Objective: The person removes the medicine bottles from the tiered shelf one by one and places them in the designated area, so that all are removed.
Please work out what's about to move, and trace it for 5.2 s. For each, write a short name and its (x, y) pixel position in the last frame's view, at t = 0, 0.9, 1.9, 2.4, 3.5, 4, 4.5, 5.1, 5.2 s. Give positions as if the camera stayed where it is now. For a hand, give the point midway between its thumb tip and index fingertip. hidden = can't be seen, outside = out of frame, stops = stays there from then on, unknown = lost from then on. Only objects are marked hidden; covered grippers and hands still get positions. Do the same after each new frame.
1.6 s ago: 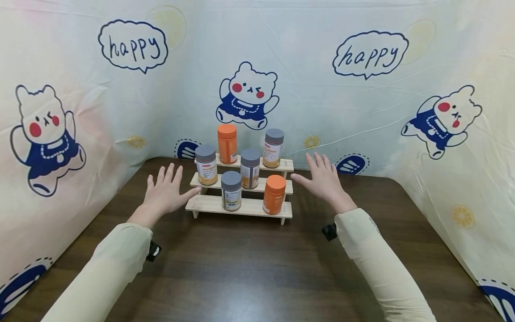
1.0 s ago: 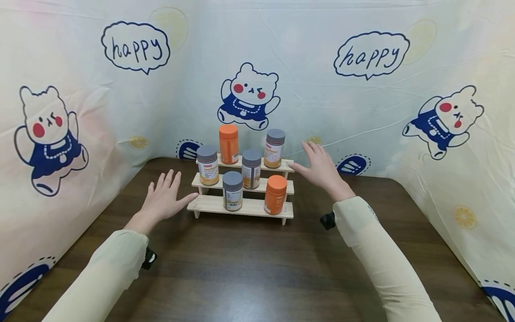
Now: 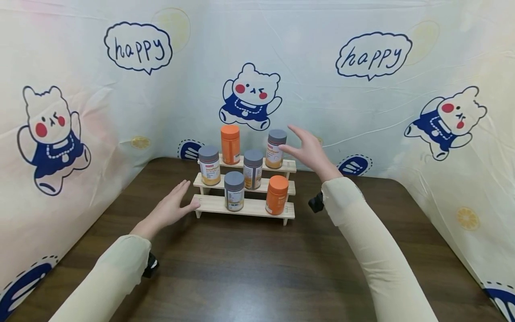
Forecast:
gray-capped medicine bottle: (275, 149) (275, 149) (276, 150) (280, 151) (310, 157) (316, 174) (314, 187) stops
right hand: (276, 135) (270, 136) (268, 137) (274, 138) (308, 145) (313, 162) (310, 176) stops

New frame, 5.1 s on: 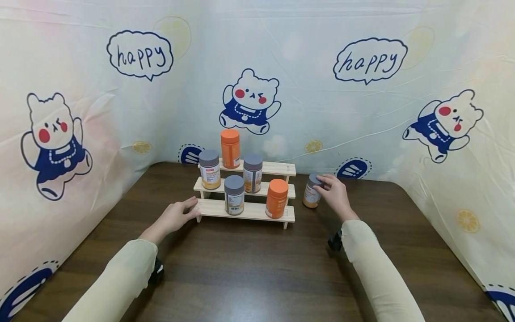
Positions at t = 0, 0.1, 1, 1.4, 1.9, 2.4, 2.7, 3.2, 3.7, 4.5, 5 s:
orange medicine bottle: (231, 148) (231, 148) (231, 148) (231, 148) (231, 148) (231, 148) (231, 148) (231, 148) (230, 149) (232, 149) (235, 137)
right hand: (308, 182) (308, 182) (307, 179) (302, 160) (271, 138) (239, 129) (226, 130) (218, 133) (217, 137) (220, 137) (225, 123)

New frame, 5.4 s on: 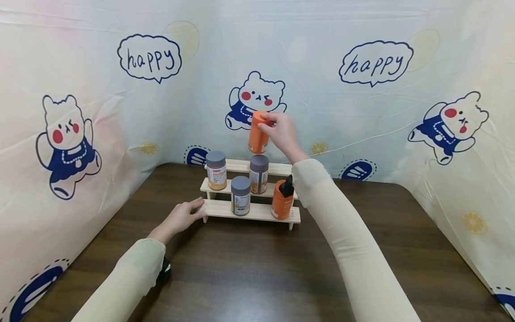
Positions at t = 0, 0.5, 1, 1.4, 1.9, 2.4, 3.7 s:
orange medicine bottle: (259, 132) (285, 136) (310, 142) (329, 151) (347, 163) (348, 178) (339, 195)
right hand: (252, 118) (280, 122) (308, 129) (329, 138) (345, 152) (346, 169) (336, 188)

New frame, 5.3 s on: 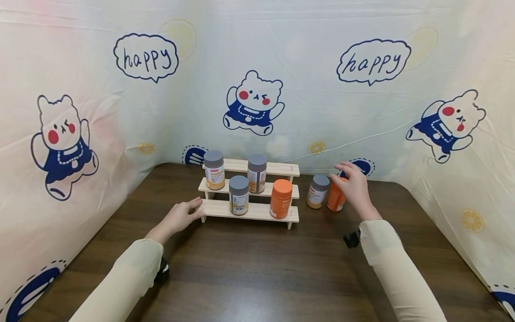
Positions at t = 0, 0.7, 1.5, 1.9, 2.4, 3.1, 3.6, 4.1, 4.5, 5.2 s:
gray-capped medicine bottle: (257, 174) (257, 174) (257, 174) (257, 174) (257, 174) (256, 174) (260, 170) (271, 161) (285, 155) (318, 153)
right hand: (325, 171) (291, 155) (255, 158) (248, 162) (245, 164) (247, 162) (251, 158) (265, 149) (281, 143) (317, 140)

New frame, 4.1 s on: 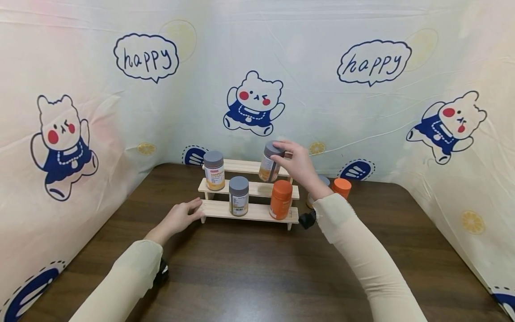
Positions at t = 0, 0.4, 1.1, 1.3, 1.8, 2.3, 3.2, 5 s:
gray-capped medicine bottle: (271, 162) (285, 156) (318, 154) (329, 155) (354, 161) (368, 174) (359, 197) (359, 198)
right hand: (265, 150) (282, 144) (317, 141) (328, 142) (354, 148) (368, 163) (356, 186) (341, 162)

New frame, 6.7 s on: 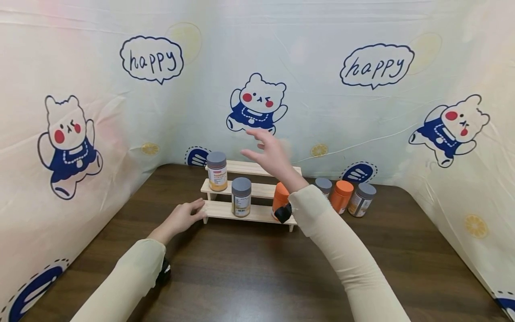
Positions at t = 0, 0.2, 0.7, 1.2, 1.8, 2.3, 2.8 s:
right hand: (235, 140) (226, 142) (211, 154) (205, 159) (205, 161) (205, 162) (208, 157)

